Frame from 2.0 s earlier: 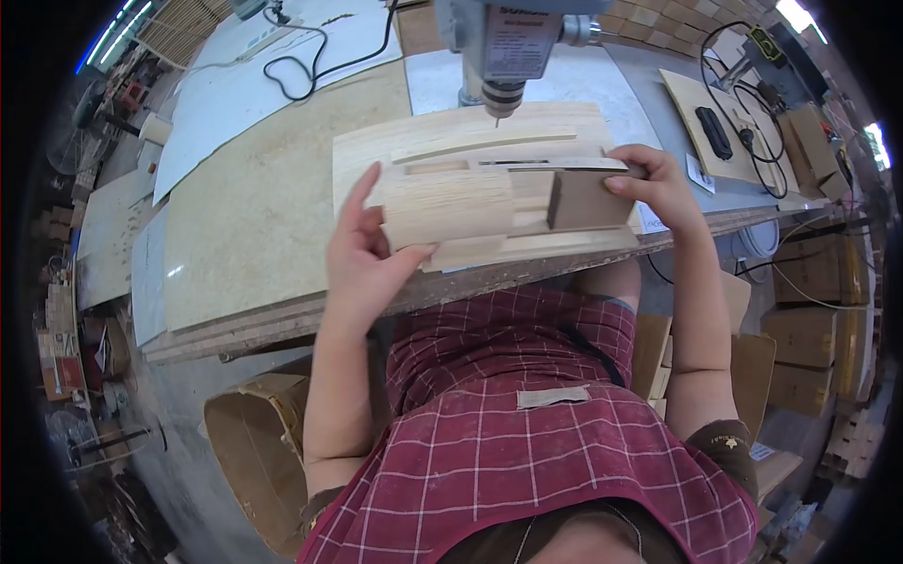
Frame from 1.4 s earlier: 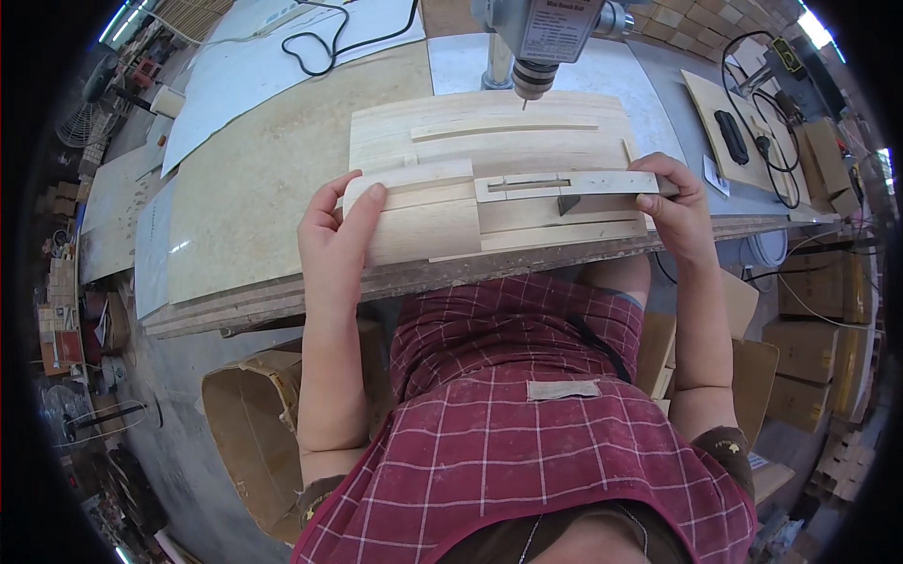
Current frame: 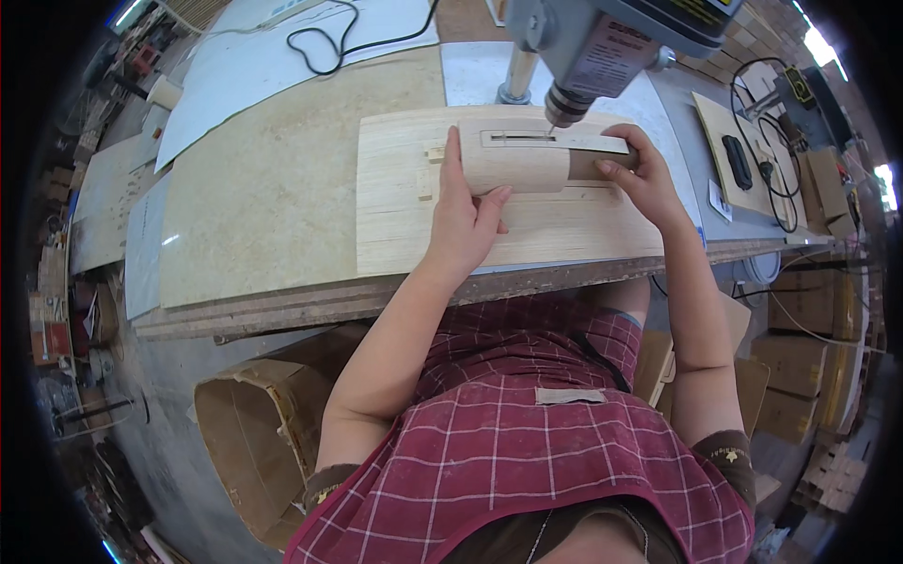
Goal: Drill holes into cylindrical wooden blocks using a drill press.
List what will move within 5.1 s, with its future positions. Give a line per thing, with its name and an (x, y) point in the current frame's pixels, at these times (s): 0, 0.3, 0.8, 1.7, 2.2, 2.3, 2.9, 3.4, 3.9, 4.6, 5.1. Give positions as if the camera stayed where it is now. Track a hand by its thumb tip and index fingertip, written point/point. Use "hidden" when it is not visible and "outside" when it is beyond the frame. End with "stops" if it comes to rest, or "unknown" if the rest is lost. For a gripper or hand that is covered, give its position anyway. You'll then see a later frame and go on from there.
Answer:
cylindrical wooden block: (514, 159) (511, 161) (512, 161) (510, 162) (509, 159) (511, 161) (545, 159) (544, 161) (544, 159) (542, 160) (444, 226)
wooden jig with slotted guide: (584, 165) (585, 165) (586, 164) (583, 166) (584, 164) (585, 165) (616, 166) (613, 167) (613, 165) (612, 166) (613, 227)
drill press feed lever with red knob: hidden hidden hidden (672, 92) (702, 70) (701, 55) (705, 68) (674, 103) (688, 92) hidden hidden
left hand: (504, 192)/(450, 134) (501, 193)/(448, 134) (500, 192)/(447, 134) (499, 193)/(447, 133) (500, 192)/(445, 133) (505, 191)/(448, 131) (536, 191)/(484, 133) (536, 190)/(481, 132) (535, 187)/(482, 129) (513, 196)/(480, 124) (418, 247)/(379, 173)
right hand: (599, 162)/(605, 132) (745, 31)/(727, 11) outside (681, 140)/(675, 127) (738, 65)/(732, 73) (741, 14)/(733, 27) (738, 47)/(726, 63) (670, 149)/(669, 145) (698, 128)/(696, 127) (655, 108)/(651, 90) (658, 216)/(651, 191)

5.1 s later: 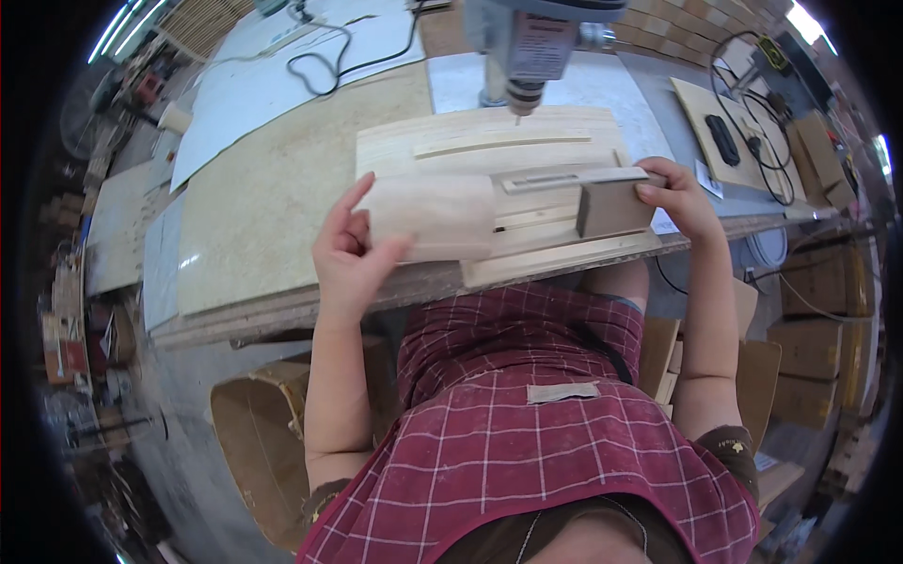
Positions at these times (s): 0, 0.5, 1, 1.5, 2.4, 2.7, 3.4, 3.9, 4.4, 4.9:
cylindrical wooden block: (430, 217) (411, 232) (437, 232) (523, 173) (526, 148) (519, 149) (506, 148) (498, 151) stops
wooden jig with slotted guide: (595, 210) (565, 207) (575, 219) (607, 176) (597, 152) (588, 156) (570, 149) stops
left hand: (409, 237)/(371, 175) (371, 207)/(356, 193) (390, 205)/(381, 187) (517, 192)/(456, 146) (510, 174)/(460, 124) (508, 180)/(456, 129) (503, 183)/(445, 130) (499, 181)/(438, 121) stops
right hand: (637, 194)/(629, 173) (627, 199)/(625, 172) (630, 216)/(633, 192) (629, 168)/(627, 144) (615, 147)/(617, 124) (601, 148)/(605, 127) (653, 17)/outside unknown

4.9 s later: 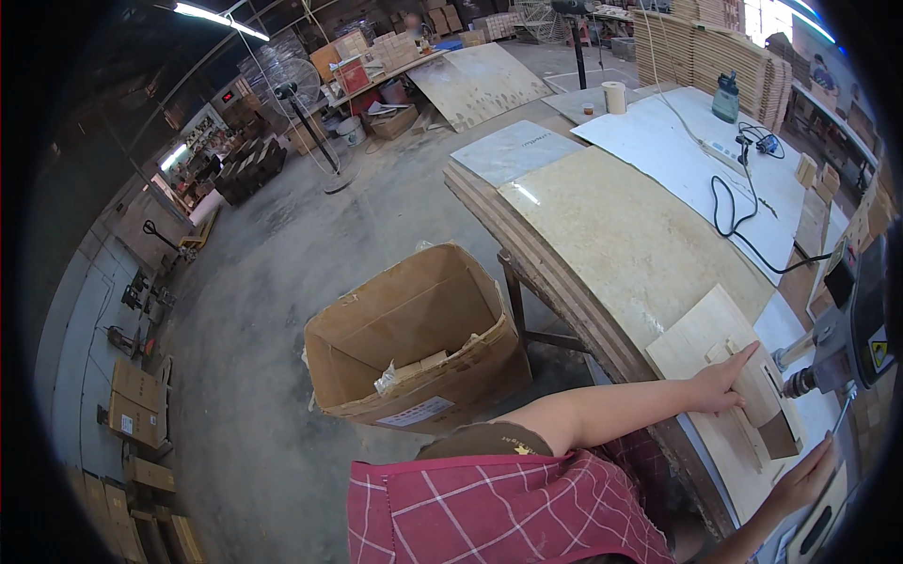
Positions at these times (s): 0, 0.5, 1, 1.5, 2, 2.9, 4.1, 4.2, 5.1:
cylindrical wooden block: (755, 389) (755, 389) (753, 386) (759, 394) (761, 404) (769, 410) (759, 405) (760, 405) (672, 294)
wooden jig with slotted guide: (775, 430) (775, 431) (775, 431) (777, 437) (779, 445) (781, 448) (781, 445) (782, 445) (754, 457)
drill press feed lever with red knob: (842, 415) (834, 416) (843, 415) (878, 387) (863, 406) (838, 417) (855, 402) hidden hidden
left hand: (735, 403)/(754, 336) (734, 402)/(752, 334) (734, 398)/(751, 334) (735, 409)/(749, 345) (741, 420)/(755, 355) (749, 424)/(767, 356) (739, 419)/(758, 354) (736, 411)/(758, 352) (642, 269)/(659, 267)

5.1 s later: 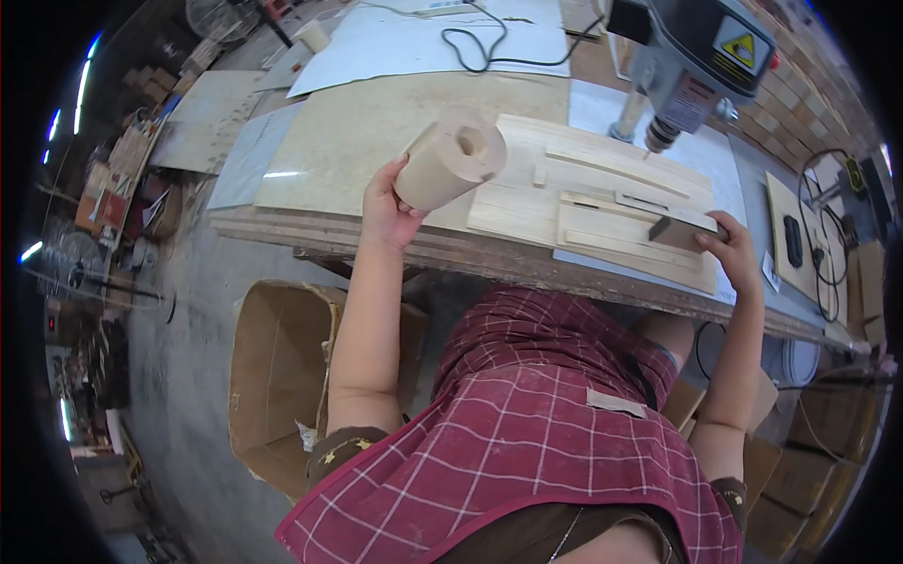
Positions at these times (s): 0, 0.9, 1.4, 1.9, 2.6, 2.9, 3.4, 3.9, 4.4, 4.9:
cylindrical wooden block: (450, 159) (342, 149) (331, 143) stops
cylindrical wooden block: hidden hidden hidden hidden hidden hidden (737, 441) (659, 325) (578, 224) (587, 223)
left hand: (403, 163)/(420, 147) (337, 139)/(329, 113) (419, 161)/(408, 135) (558, 260)/(567, 232) (537, 254)/(552, 222) (551, 267)/(564, 233) (610, 292)/(627, 259) (605, 361)/(633, 282) (552, 240)/(530, 178) (548, 249)/(535, 170)
right hand: (697, 240)/(700, 223) (705, 246)/(712, 227) (704, 273)/(737, 243) (707, 443)/(709, 445) (629, 429)/(638, 420) (636, 431)/(653, 434) (733, 446)/(748, 441) (672, 318)/(659, 281) (707, 235)/(720, 207) (707, 245)/(709, 227)

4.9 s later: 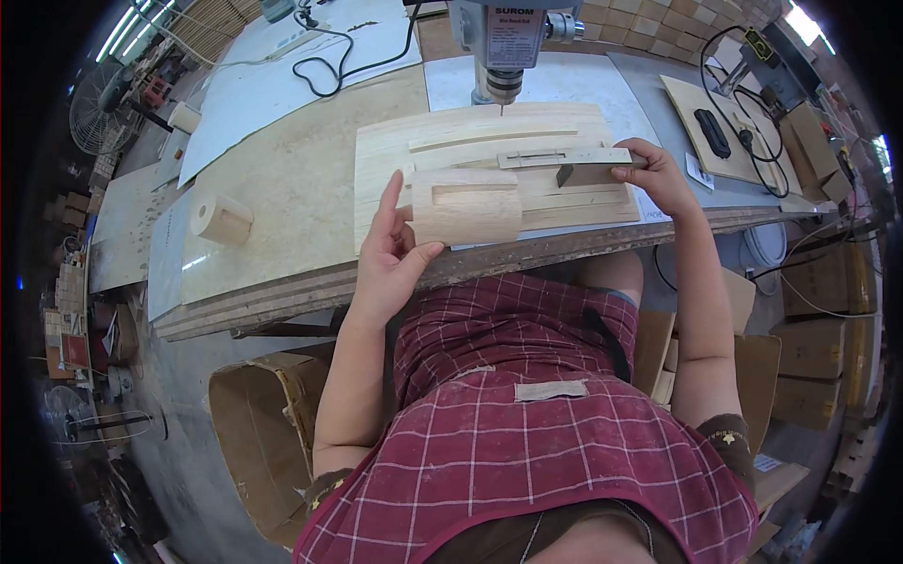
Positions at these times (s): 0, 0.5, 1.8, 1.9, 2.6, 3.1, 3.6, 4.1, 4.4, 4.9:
cylindrical wooden block: (467, 206) (457, 208) (480, 146) (479, 147) (477, 149) (477, 147) (477, 145) (489, 144) (508, 143) (508, 145)
wooden jig with slotted guide: (573, 176) (564, 193) (549, 148) (546, 148) (543, 145) (543, 143) (542, 144) (553, 143) (571, 144) (568, 146)
drill press feed lever with red knob: hidden hidden hidden hidden outside (590, 43) (583, 69) (596, 12) (594, 19) (585, 59)
left hand: (438, 248)/(395, 176) (438, 248)/(398, 181) (483, 177)/(428, 133) (483, 177)/(428, 135) (480, 176)/(427, 132) (480, 175)/(427, 133) (477, 173)/(426, 131) (490, 173)/(434, 125) (509, 170)/(452, 124) (508, 171)/(452, 124)
right hand: (613, 174)/(610, 155) (604, 185)/(601, 167) (564, 142)/(568, 117) (570, 139)/(573, 113) outside (608, 64)/(606, 62) (581, 107)/(578, 105) outside outside (595, 87)/(597, 95)

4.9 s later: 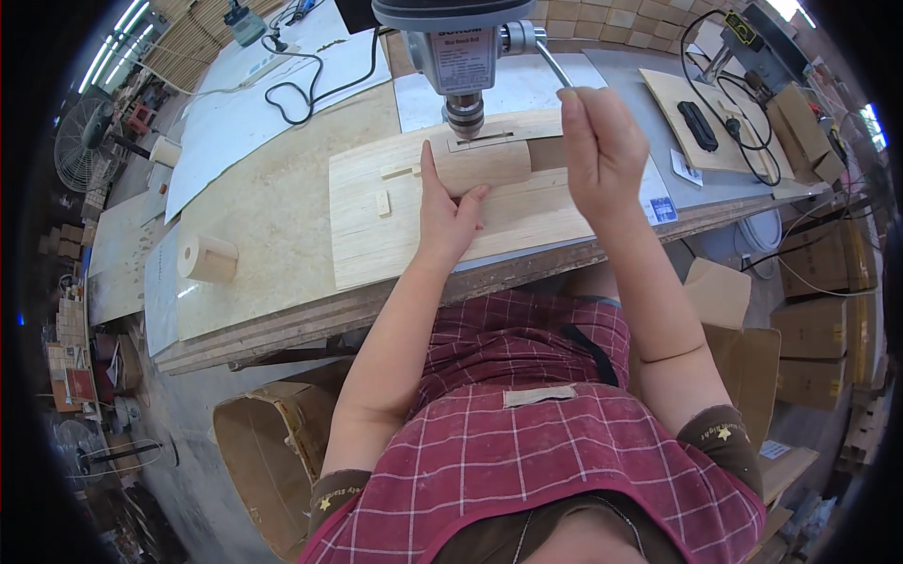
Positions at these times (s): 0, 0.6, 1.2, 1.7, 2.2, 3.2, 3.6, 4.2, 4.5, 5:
cylindrical wooden block: (481, 162) (482, 161) (484, 162) (439, 200) (349, 246) (475, 166) (453, 167) stops
wooden jig with slotted guide: (546, 155) (547, 153) (550, 153) (557, 186) (536, 207) (543, 161) (523, 158) stops
drill press feed lever with red knob: (553, 65) (555, 66) (547, 15) hidden hidden outside outside (563, 3) (562, 15) (558, 56)
left hand: (483, 190)/(422, 145) (482, 190)/(424, 147) (471, 198)/(426, 144) (423, 236)/(379, 175) (311, 233)/(296, 220) (462, 198)/(420, 155) (458, 194)/(400, 156) (454, 196)/(398, 159) stops
right hand: (561, 100)/(565, 108) (558, 102)/(563, 101) outside (587, 173)/(585, 154) (584, 200)/(584, 177) (557, 161)/(561, 132) (538, 154)/(539, 123) outside outside (571, 82)/(568, 74)

